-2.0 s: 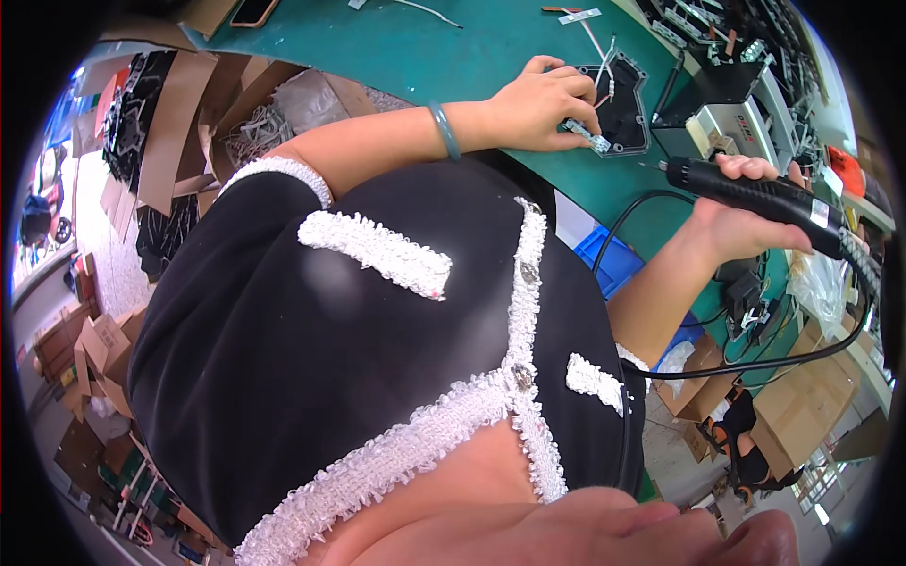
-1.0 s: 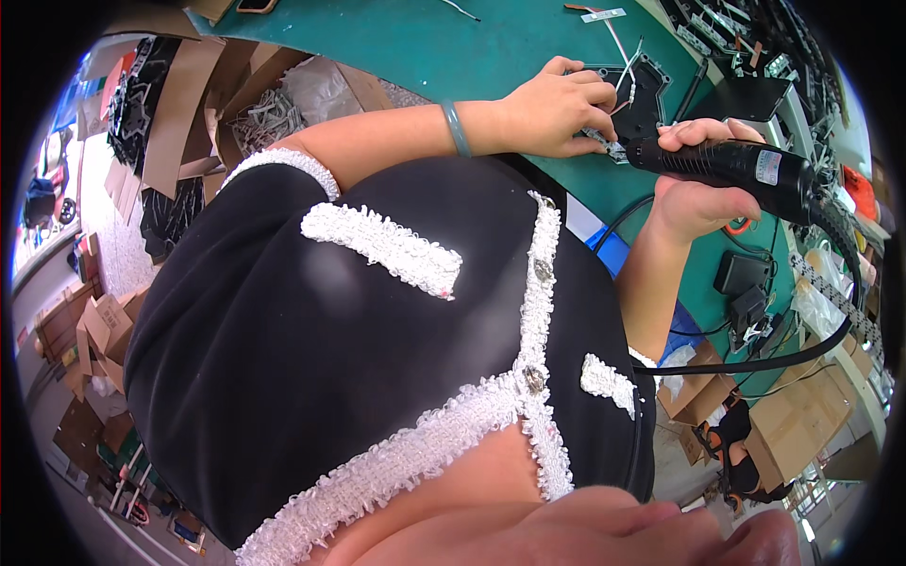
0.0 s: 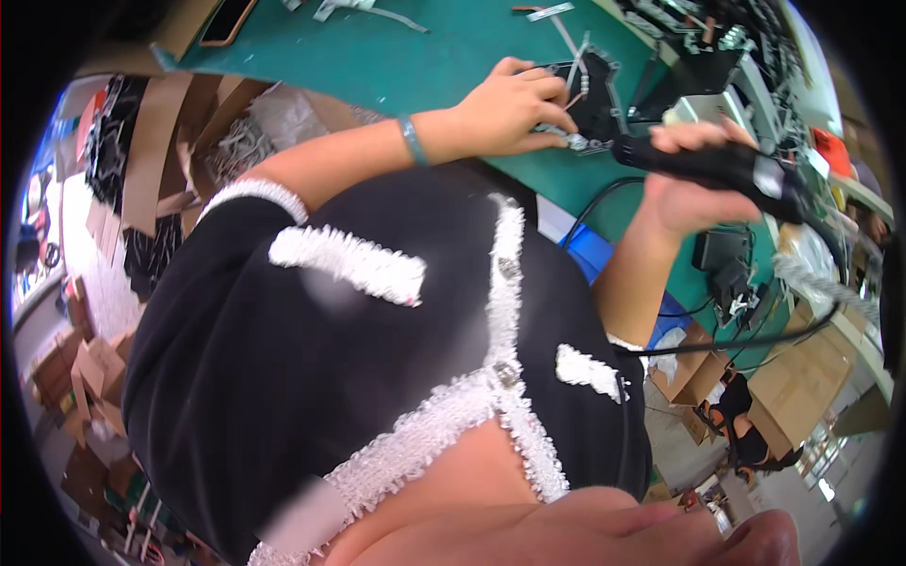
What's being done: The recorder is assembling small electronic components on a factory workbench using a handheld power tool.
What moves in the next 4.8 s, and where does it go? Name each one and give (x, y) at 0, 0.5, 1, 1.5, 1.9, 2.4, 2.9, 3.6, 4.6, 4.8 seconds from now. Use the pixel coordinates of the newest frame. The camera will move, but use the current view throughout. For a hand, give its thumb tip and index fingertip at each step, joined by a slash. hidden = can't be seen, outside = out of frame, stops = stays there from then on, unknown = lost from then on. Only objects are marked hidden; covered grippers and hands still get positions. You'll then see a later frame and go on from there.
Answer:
black electric screwdriver: (715, 167) (781, 206) (660, 129) (640, 119) (619, 120) (733, 236) (727, 329) stops
small circuit boards with white wires: (573, 102) (575, 100) (577, 90) (584, 86) (588, 82) (576, 106) (577, 104) (590, 112) stops
left hand: (557, 142)/(568, 133) (548, 133)/(574, 126) (549, 139)/(574, 119) (549, 142)/(581, 103) (555, 145)/(580, 109) (584, 86)/(568, 70) (566, 139)/(558, 111) (569, 130)/(568, 108) (572, 127)/(588, 125) (570, 131)/(583, 127)
right hand: (766, 256)/(730, 128) (819, 273)/(801, 172) (736, 197)/(684, 72) (718, 182)/(660, 67) (694, 179)/(638, 65) (753, 244)/(755, 214) (604, 99)/(594, 83) (617, 117)/(620, 112) (594, 137)/(612, 123) (598, 143)/(618, 129)

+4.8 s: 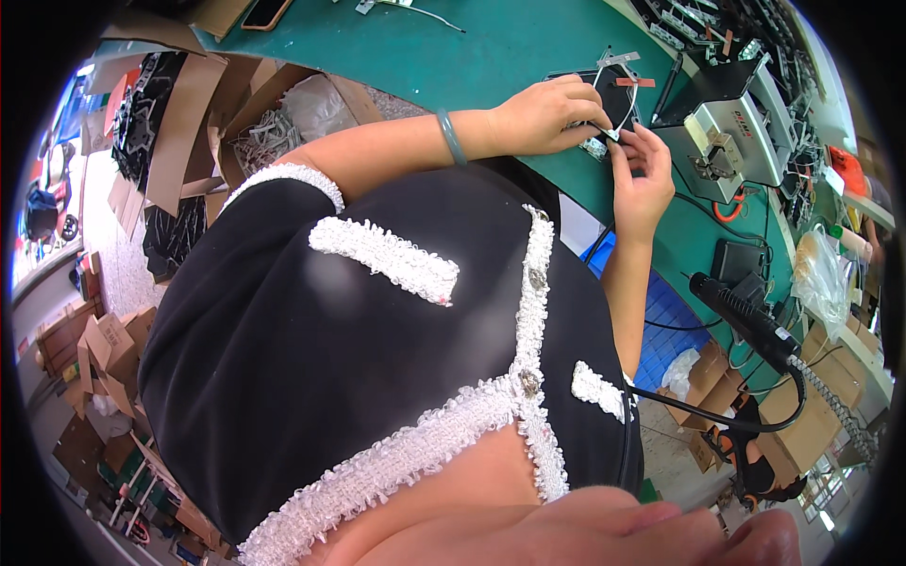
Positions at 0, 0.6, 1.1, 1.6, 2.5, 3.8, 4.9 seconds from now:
black electric screwdriver: (745, 318) (755, 274) (812, 200) (751, 180) (723, 138) (761, 180) (669, 63)
left hand: (590, 131)/(602, 128) (594, 133)/(603, 127) (590, 132)/(601, 126) (594, 131)/(601, 127) (593, 135)/(605, 131) (587, 124)/(588, 108) (588, 127)/(585, 110)
right hand: (617, 144)/(636, 130) (763, 289)/(782, 274) (850, 265)/(834, 183) (807, 272)/(783, 144) (790, 224)/(746, 100) (815, 274)/(792, 146) (745, 133)/(681, 36)

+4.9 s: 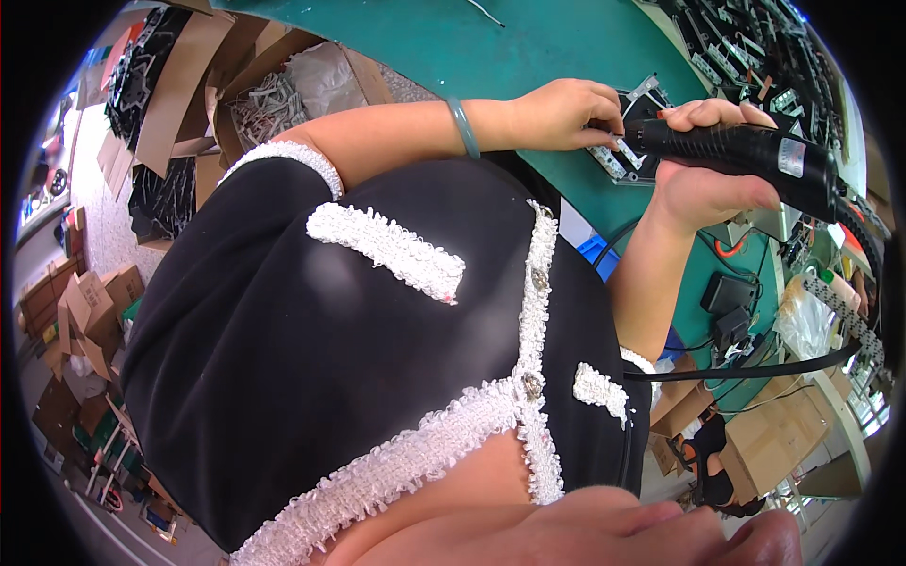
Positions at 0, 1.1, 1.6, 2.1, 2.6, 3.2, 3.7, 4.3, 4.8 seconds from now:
black electric screwdriver: (736, 153) (737, 310) (735, 329) (731, 347) (728, 365) stops
black plastic housing: (637, 136) outside hidden hidden hidden hidden hidden hidden hidden
small circuit boards with white wires: (627, 144) outside hidden hidden hidden hidden hidden hidden hidden
left hand: (611, 150)/(611, 133) outside unknown
right hand: (775, 222)/(734, 97) (750, 347)/(762, 278) (721, 304)/(722, 303) (682, 299)/(683, 297) (608, 260)/(608, 252) (631, 233)/(634, 223) (626, 203)/(627, 192) (580, 58)/(622, 23) outside

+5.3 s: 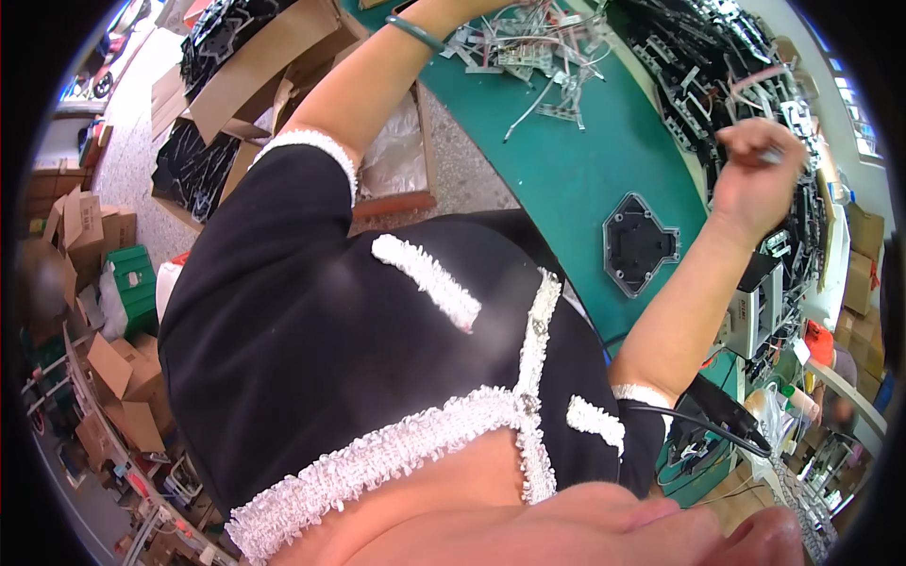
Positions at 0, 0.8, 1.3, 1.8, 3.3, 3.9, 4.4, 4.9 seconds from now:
black electric screwdriver: (725, 410) (725, 410) (725, 410) (725, 410) (725, 410) (725, 410) (725, 410) (769, 369)
small circuit boards with white wires: (762, 120) (689, 224) (650, 237) (635, 251) (625, 250) (633, 239) stops
left hand: outside (714, 210)/(710, 222) (593, 235)/(630, 227) (596, 260)/(627, 235) (591, 261)/(626, 233) (605, 265)/(628, 256) (600, 266)/(610, 261) unknown
right hand: (770, 132)/(748, 142) (672, 251)/(687, 233) (629, 255)/(645, 240) (617, 273)/(630, 261) (606, 273)/(615, 263) (609, 271)/(614, 258) (678, 433)/(685, 441) (782, 404)/(794, 349)

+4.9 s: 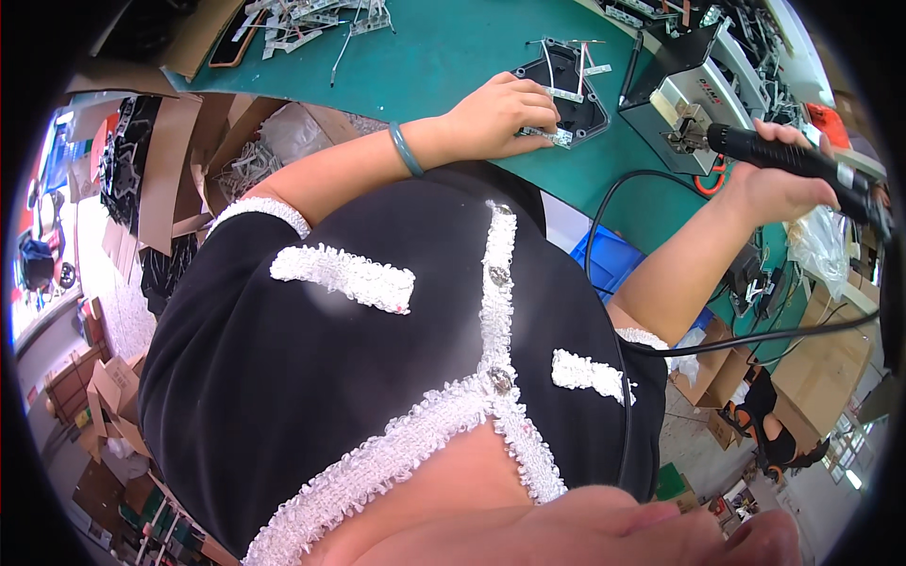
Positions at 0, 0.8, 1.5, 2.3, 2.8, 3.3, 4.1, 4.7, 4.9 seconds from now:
black electric screwdriver: (790, 161) (645, 116) (631, 113) (635, 120) (631, 118) (627, 117) (611, 119) (764, 151) (687, 141)
right hand: (833, 212)/(813, 134) (749, 185)/(689, 75) (756, 215)/(700, 79) (749, 207)/(702, 87) (738, 207)/(692, 83) (736, 209)/(686, 83) (695, 195)/(638, 77) (828, 224)/(797, 132) (800, 243)/(758, 121)

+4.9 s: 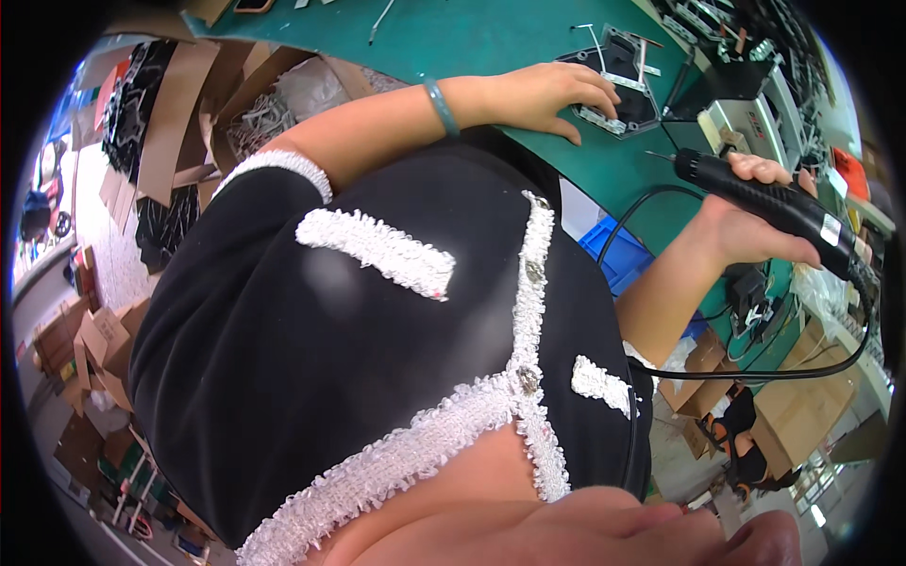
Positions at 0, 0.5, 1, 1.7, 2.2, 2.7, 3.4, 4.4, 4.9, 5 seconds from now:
black electric screwdriver: (767, 202) (714, 126) (694, 118) (761, 227) (786, 248) (813, 208) (749, 217) (746, 223) stops
black plastic housing: (619, 85) (616, 82) (618, 83) (610, 99) (601, 127) (605, 118) (614, 133) (608, 113) (589, 96) (589, 96)
small circuit boards with white wires: (614, 85) (614, 84) (614, 87) (608, 96) (610, 118) (615, 106) (614, 100) (588, 109) (590, 93) (594, 93)
left hand: (571, 132)/(613, 113) (579, 123)/(604, 95) (585, 130)/(602, 97) (591, 106)/(611, 83) (585, 111)/(616, 110) (600, 111)/(618, 104) (613, 105)/(625, 99) (593, 91)/(587, 80) (601, 90)/(592, 80) (611, 88)/(596, 75)
right hand: (813, 290)/(798, 169) (773, 201)/(733, 81) (745, 177)/(696, 61) (792, 290)/(789, 194) (806, 322)/(815, 229) (841, 270)/(826, 177) (791, 299)/(781, 181) (780, 306)/(779, 189) stops

